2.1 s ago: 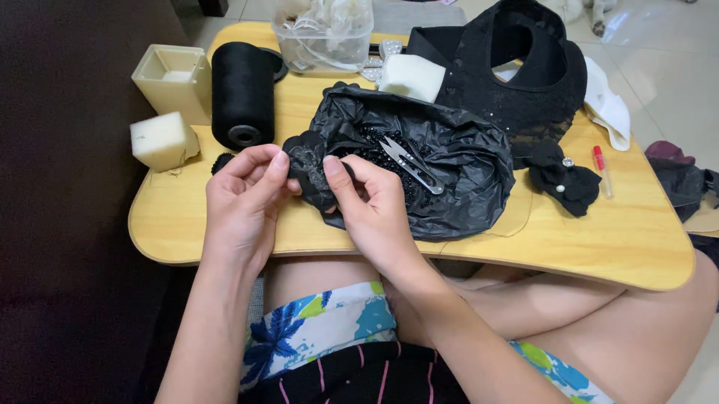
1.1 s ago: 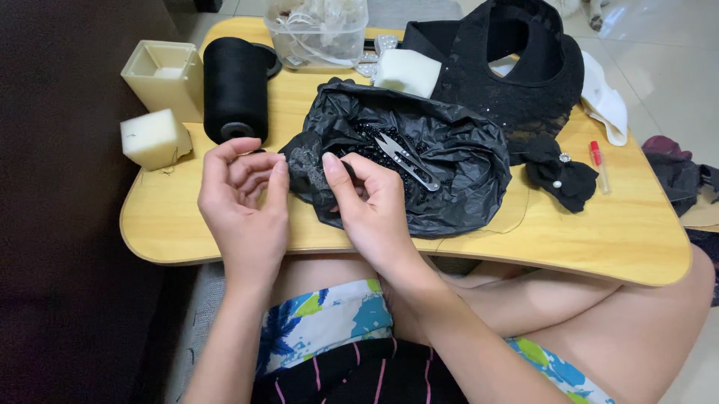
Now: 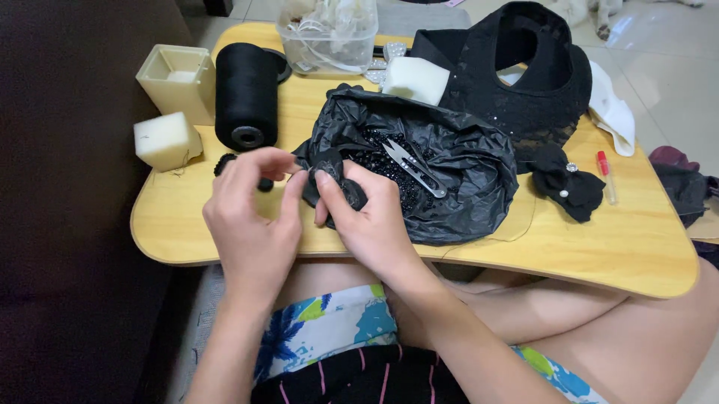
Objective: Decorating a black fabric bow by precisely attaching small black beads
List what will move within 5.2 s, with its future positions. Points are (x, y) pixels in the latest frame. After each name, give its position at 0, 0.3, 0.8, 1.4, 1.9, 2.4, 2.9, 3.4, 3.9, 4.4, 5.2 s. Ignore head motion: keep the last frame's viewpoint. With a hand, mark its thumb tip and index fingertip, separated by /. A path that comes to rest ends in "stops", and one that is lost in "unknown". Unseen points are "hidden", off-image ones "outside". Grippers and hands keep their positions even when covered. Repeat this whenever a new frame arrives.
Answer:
black fabric bow with round rhinestone center: (335, 180) (343, 175) (342, 177) (342, 179) (336, 181) (334, 184) (334, 184) (466, 97) (498, 172) stops
left hand: (305, 171)/(294, 163) (317, 174)/(324, 171) (320, 178)/(323, 178) (309, 174)/(314, 178) (306, 182)/(306, 186) (302, 188)/(302, 191) (298, 175)/(284, 188) (326, 160)/(323, 180) (329, 169)/(326, 186) (363, 164)/(361, 181) (361, 170)/(363, 140)
right hand: (316, 173)/(311, 213) (327, 170)/(314, 199) (326, 172)/(323, 219) (321, 173)/(324, 224) (317, 179)/(327, 230) (316, 184)/(326, 231) (322, 180)/(320, 220) (461, 100)/(442, 102) (497, 130)/(517, 113) (526, 152)/(515, 160) (424, 171)/(423, 161)

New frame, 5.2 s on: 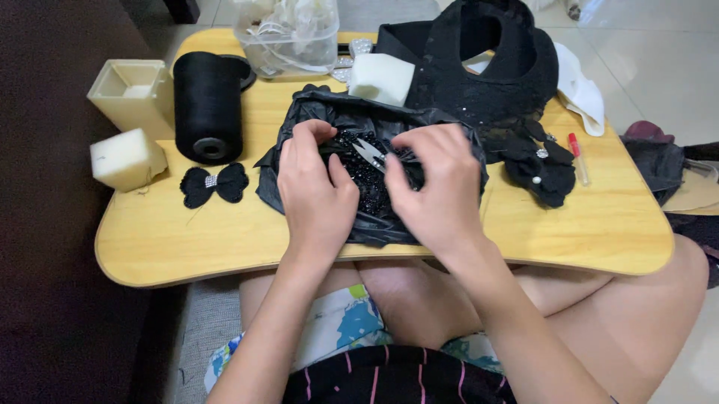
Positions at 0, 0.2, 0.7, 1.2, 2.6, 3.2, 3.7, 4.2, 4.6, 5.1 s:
black fabric bow with round rhinestone center: (517, 146) (517, 146) (517, 146) (517, 146) (517, 146) hidden hidden (377, 108) (379, 143) (410, 110)
sewing needle with black thread: hidden hidden hidden (513, 112) (595, 105) (498, 118) (481, 126) (505, 135) hidden hidden
left hand: (333, 166)/(330, 135) (337, 159)/(330, 135) (344, 158)/(342, 150) (369, 142)/(380, 132) (333, 166)/(350, 182) (410, 146)/(421, 129) (422, 128)/(418, 126) (352, 85)/(353, 78) (353, 124)/(349, 112) (387, 129)/(390, 124)
right hand: (395, 160)/(392, 150) (495, 132)/(488, 135) (480, 156)/(489, 158) (517, 114)/(516, 117) (600, 110)/(593, 120) (491, 107)/(483, 114) (472, 113)/(462, 124) (494, 124)/(486, 130) (374, 187)/(394, 128) (431, 132)/(439, 147)

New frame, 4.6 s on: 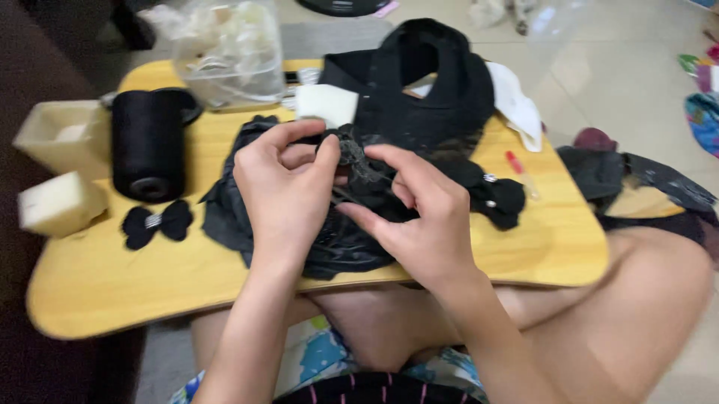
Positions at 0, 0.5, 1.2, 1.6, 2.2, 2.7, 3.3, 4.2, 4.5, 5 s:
black fabric bow with round rhinestone center: (355, 166) (387, 133) (380, 138) (379, 138) (373, 135) (341, 153) (337, 177) (344, 177) (344, 177) (358, 180)
sewing needle with black thread: hidden hidden hidden hidden hidden hidden (385, 173) (389, 172) (390, 172) (404, 164)
left hand: (329, 146)/(325, 134) (363, 153)/(368, 146) (378, 158)/(382, 159) (377, 157)/(382, 156) (368, 148)/(378, 139) (335, 141)/(360, 145) (332, 163)/(339, 162) (338, 164)/(348, 163) (339, 166)/(349, 164) (358, 170)/(372, 176)
right hand: (351, 211)/(370, 152) (408, 156)/(416, 171) (399, 162)/(397, 173) (397, 161)/(399, 174) (390, 169)/(400, 186) (368, 188)/(364, 185) (387, 182)/(375, 174) (392, 180)/(381, 173) (393, 180)/(381, 172) (400, 175)/(392, 167)

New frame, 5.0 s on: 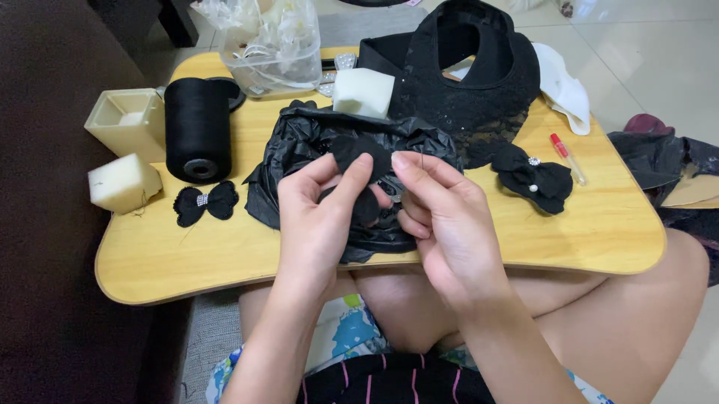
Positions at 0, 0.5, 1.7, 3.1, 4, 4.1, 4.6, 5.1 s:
black fabric bow with round rhinestone center: (362, 174) (368, 177) (401, 188) (404, 190) (400, 190) (399, 191) (393, 198) (406, 190)
sewing needle with black thread: (409, 156) (409, 156) (443, 155) (442, 154) (434, 156) (434, 156) (429, 157) hidden
left hand: (362, 164)/(376, 169) (369, 165)/(373, 171) (388, 177)/(393, 173) (389, 179)/(397, 175) (379, 177)/(392, 176) (382, 176)/(393, 175) (375, 182)/(376, 169) (385, 187)/(383, 172)
right hand: (405, 168)/(397, 160) (403, 167)/(396, 170) (434, 157)/(435, 172) (434, 155)/(434, 170) (430, 155)/(431, 176) (429, 156)/(429, 172) (422, 161)/(425, 176) (402, 175)/(412, 155)

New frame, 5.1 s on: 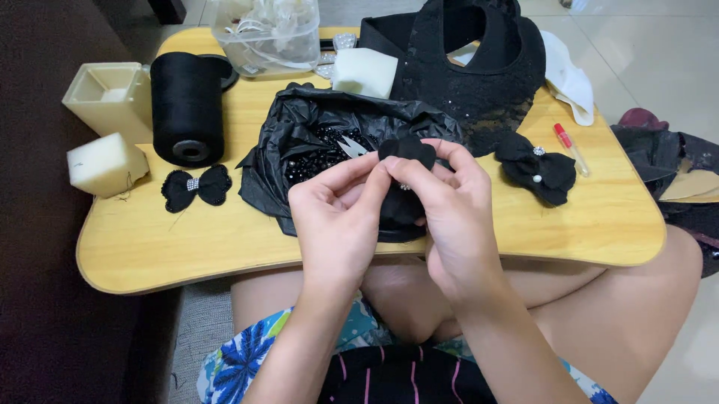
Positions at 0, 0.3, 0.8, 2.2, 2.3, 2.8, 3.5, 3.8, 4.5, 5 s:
black fabric bow with round rhinestone center: (404, 180) (405, 178) (407, 176) (401, 171) (400, 171) (401, 166) (383, 160) (379, 151) (376, 158) (402, 183)
left hand: (383, 176)/(381, 160) (384, 174)/(384, 159) (388, 177)/(386, 159) (376, 169)/(375, 157) (375, 169)/(376, 158) (372, 164)/(376, 155) (363, 149)/(367, 138) (360, 137)/(365, 130) (360, 140)/(361, 130) (396, 163)/(402, 152)
right hand: (402, 164)/(412, 144) (403, 163)/(406, 147) (403, 165)/(413, 145) (431, 154)/(427, 153) (432, 152)/(425, 154) (431, 148)/(429, 155) (419, 156)/(418, 161) (413, 159)/(411, 172) (412, 162)/(406, 159) (431, 143)/(423, 142)

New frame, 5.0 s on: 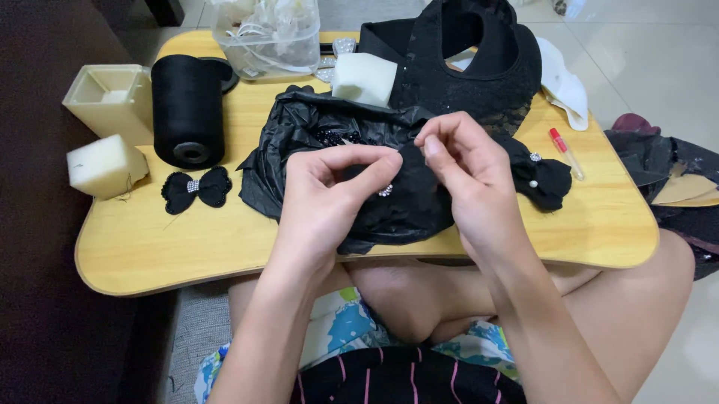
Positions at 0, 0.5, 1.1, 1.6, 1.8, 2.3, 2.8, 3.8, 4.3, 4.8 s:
black fabric bow with round rhinestone center: (399, 186) (402, 197) (406, 197) (407, 197) (407, 197) (405, 194) (408, 185) (398, 192) (377, 193) (302, 162)
sewing needle with black thread: (418, 145) (408, 158) (409, 163) (408, 163) (407, 164) (404, 158) hidden hidden (369, 153) (494, 100)
left hand: (393, 166)/(399, 155) (399, 173)/(405, 169) (400, 177)/(407, 172) (400, 177)/(407, 172) (399, 178)/(407, 172) (398, 172)/(404, 166) (402, 167)/(399, 154) (396, 170)/(394, 161) (377, 170)/(380, 167) (287, 155)/(297, 160)
right hand: (428, 147)/(419, 145) (412, 156)/(414, 159) (417, 165)/(417, 164) (410, 163)/(414, 168) (413, 164)/(414, 166) (401, 177)/(408, 158) (388, 155)/(393, 151) (447, 132)/(393, 128) (373, 156)/(368, 147) (500, 103)/(472, 120)

